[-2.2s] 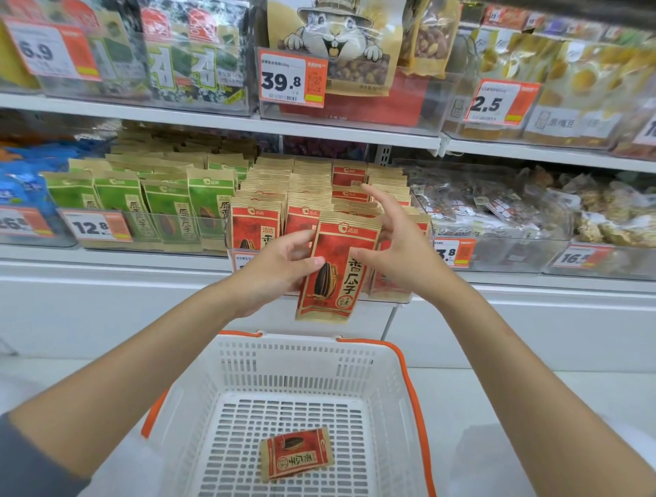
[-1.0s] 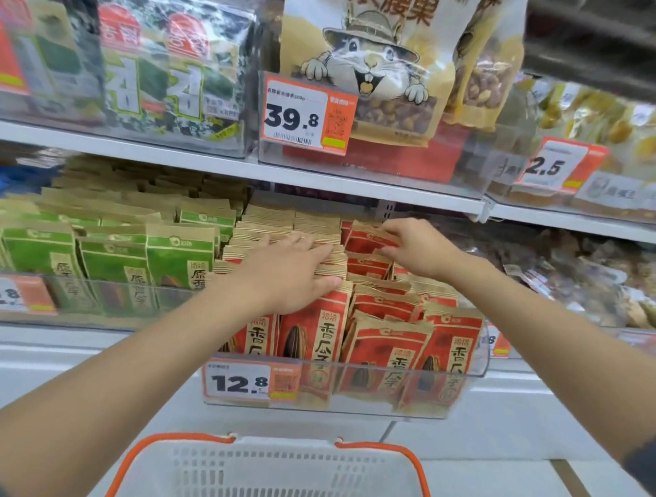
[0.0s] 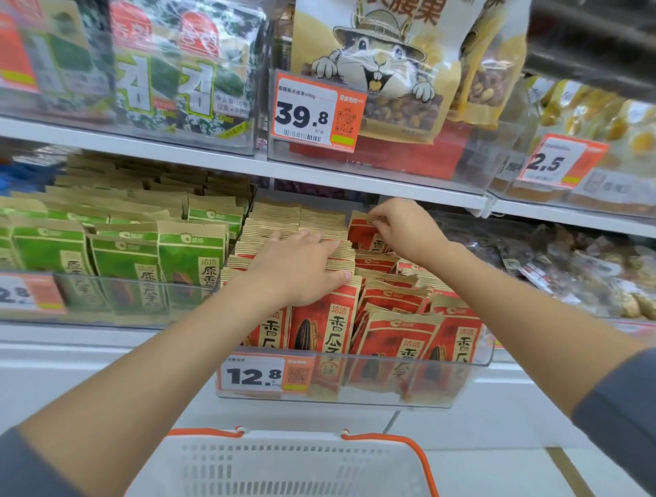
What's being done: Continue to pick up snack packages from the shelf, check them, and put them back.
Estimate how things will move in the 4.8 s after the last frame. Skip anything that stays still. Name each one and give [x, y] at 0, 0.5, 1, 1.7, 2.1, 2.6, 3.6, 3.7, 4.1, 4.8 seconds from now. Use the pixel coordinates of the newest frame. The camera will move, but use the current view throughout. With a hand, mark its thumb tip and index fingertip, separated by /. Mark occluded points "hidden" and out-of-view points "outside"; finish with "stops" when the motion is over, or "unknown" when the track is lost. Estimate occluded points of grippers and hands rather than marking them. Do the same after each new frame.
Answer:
red sunflower seed packet: [367, 235] [410, 208] [394, 321] [375, 372] [384, 330] [369, 314] [406, 397] [410, 403] [400, 390] [406, 385]
left hand: [355, 271]/[341, 233] [384, 213]/[390, 185] [372, 312]/[377, 292] [347, 369]/[344, 352] [366, 341]/[350, 325] [347, 328]/[331, 295] [423, 449]/[418, 354] [427, 456]/[438, 378] [411, 412]/[424, 367] [391, 383]/[410, 354]
right hand: [378, 219]/[371, 226] [458, 145]/[444, 123] [426, 240]/[417, 238] [465, 343]/[446, 290] [370, 426]/[389, 348] [424, 415]/[407, 328] [441, 369]/[440, 273] [447, 358]/[436, 272] [434, 335]/[421, 295] [449, 309]/[444, 309]

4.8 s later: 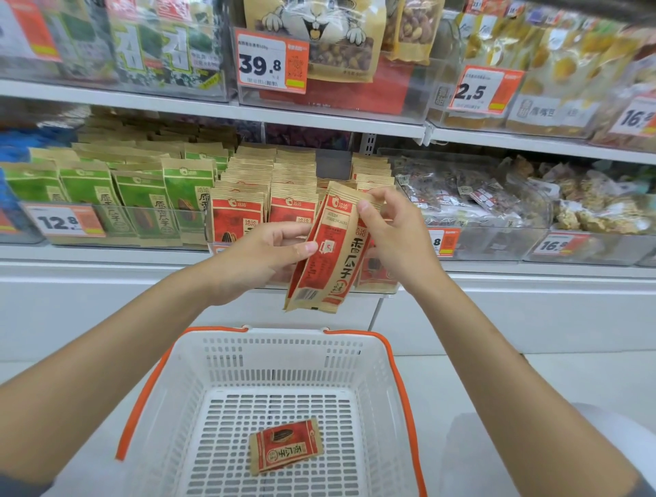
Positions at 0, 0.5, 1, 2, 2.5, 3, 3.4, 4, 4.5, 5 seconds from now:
red sunflower seed packet: [330, 249] [319, 248] [313, 259] [287, 215] [291, 213] [311, 222] [350, 152] [341, 151] [333, 173] [329, 168]
left hand: [317, 245]/[335, 232] [294, 226]/[313, 222] [332, 250]/[330, 218] [279, 191]/[301, 214] [277, 185]/[304, 203] [291, 203]/[311, 199] [316, 147]/[329, 135] [299, 182]/[295, 161] stops
right hand: [357, 198]/[355, 199] [372, 199]/[360, 186] [350, 205]/[338, 216] [295, 261]/[292, 215] [300, 247]/[310, 198] [314, 237]/[347, 171] [365, 135]/[369, 127] [356, 145]/[362, 143] [350, 169]/[347, 173] [346, 165]/[341, 168]

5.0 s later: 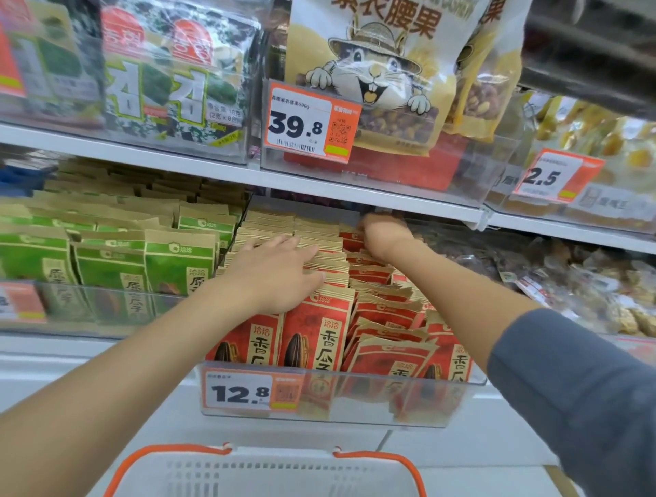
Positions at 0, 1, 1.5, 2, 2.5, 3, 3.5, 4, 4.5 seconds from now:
red sunflower seed packet: hidden hidden hidden hidden hidden [520, 309] [481, 425] [434, 430] [390, 374]
left hand: [327, 270]/[320, 240] [324, 253]/[318, 231] [334, 306]/[340, 265] [346, 300]/[341, 304] [343, 299]/[359, 269] [388, 365]/[403, 337] [458, 429]/[455, 402] [404, 431]/[418, 412] [369, 386]/[363, 368]
right hand: [375, 239]/[367, 240] [370, 299]/[366, 263] [401, 296]/[386, 286] [410, 313]/[406, 331] [477, 314]/[450, 276] [568, 268]/[558, 264] [506, 340]/[510, 341] [479, 342]/[463, 340] [377, 487]/[386, 375]

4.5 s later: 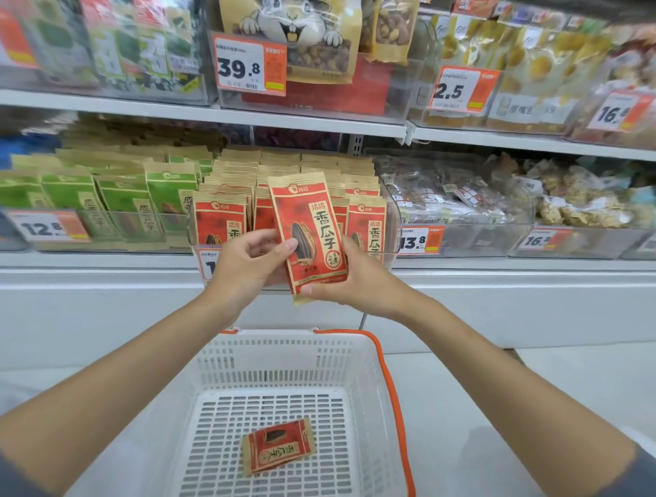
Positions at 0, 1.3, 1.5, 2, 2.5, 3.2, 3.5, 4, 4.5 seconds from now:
red sunflower seed packet: [311, 236] [301, 238] [309, 253] [328, 278] [333, 273] [327, 276] [329, 271] [326, 265] [401, 181]
left hand: [294, 240]/[294, 234] [312, 265]/[319, 244] [325, 285]/[325, 246] [324, 307]/[343, 265] [324, 294]/[333, 271] [339, 296]/[325, 244] [333, 294]/[340, 257] [328, 275]/[344, 252] [298, 268]/[313, 240]
right hand: [300, 293]/[315, 243] [310, 297]/[305, 236] [314, 280]/[311, 231] [328, 238]/[330, 204] [335, 231]/[346, 213] [356, 226]/[356, 231] [348, 215]/[342, 225] [349, 220]/[350, 201] [445, 155]/[434, 145]

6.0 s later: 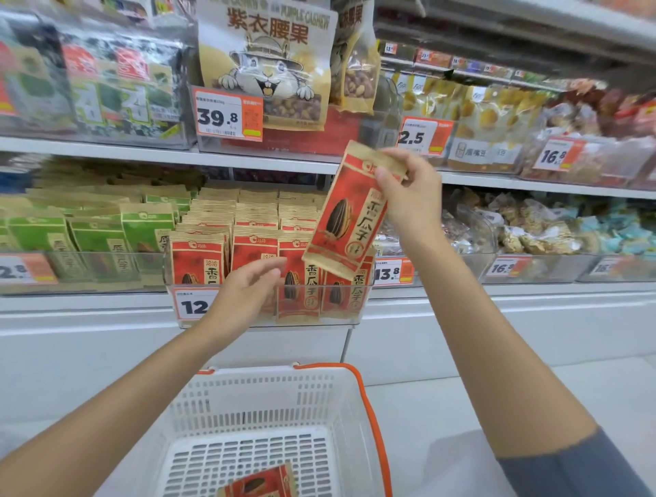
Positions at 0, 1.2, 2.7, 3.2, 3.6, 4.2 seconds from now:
red sunflower seed packet: [354, 211] [289, 250] [283, 262] [308, 291] [304, 295] [314, 291]
left hand: [276, 270]/[289, 255] [274, 267]/[275, 260] [293, 287]/[306, 281] [305, 314]/[322, 286] [314, 318]/[321, 298] [302, 310]/[315, 295]
right hand: [382, 171]/[378, 154] [320, 249]/[337, 214] [291, 303]/[285, 253] [314, 248]/[314, 224] [313, 247]/[319, 231] [342, 247]/[339, 236]

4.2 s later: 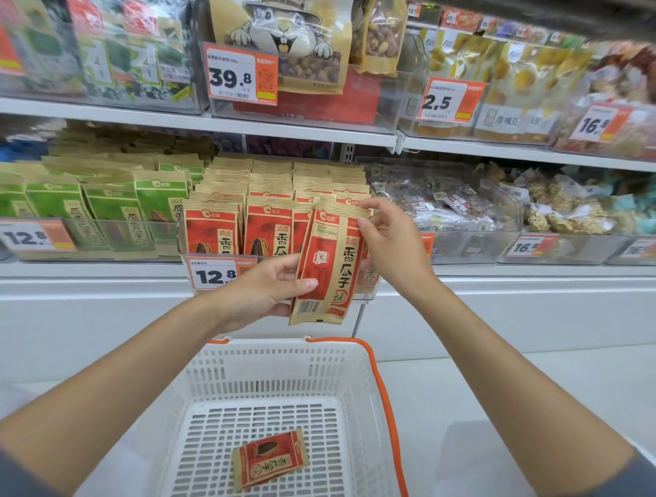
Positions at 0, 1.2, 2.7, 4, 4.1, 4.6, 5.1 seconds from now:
red sunflower seed packet: [330, 262] [295, 231] [318, 253] [358, 210] [357, 211] hidden hidden
red sunflower seed packet: hidden hidden hidden hidden hidden [364, 187] [344, 210]
left hand: [317, 282]/[330, 267] [318, 247]/[307, 243] [296, 229]/[328, 246] [359, 248]/[347, 204] [357, 246]/[346, 211] [346, 231]/[340, 198] [292, 209]/[309, 215]
right hand: [360, 218]/[357, 206] [314, 272]/[303, 242] [332, 245]/[356, 171] [366, 207]/[373, 217] [363, 217]/[365, 189] [377, 162]/[371, 161] [388, 172]/[387, 157]

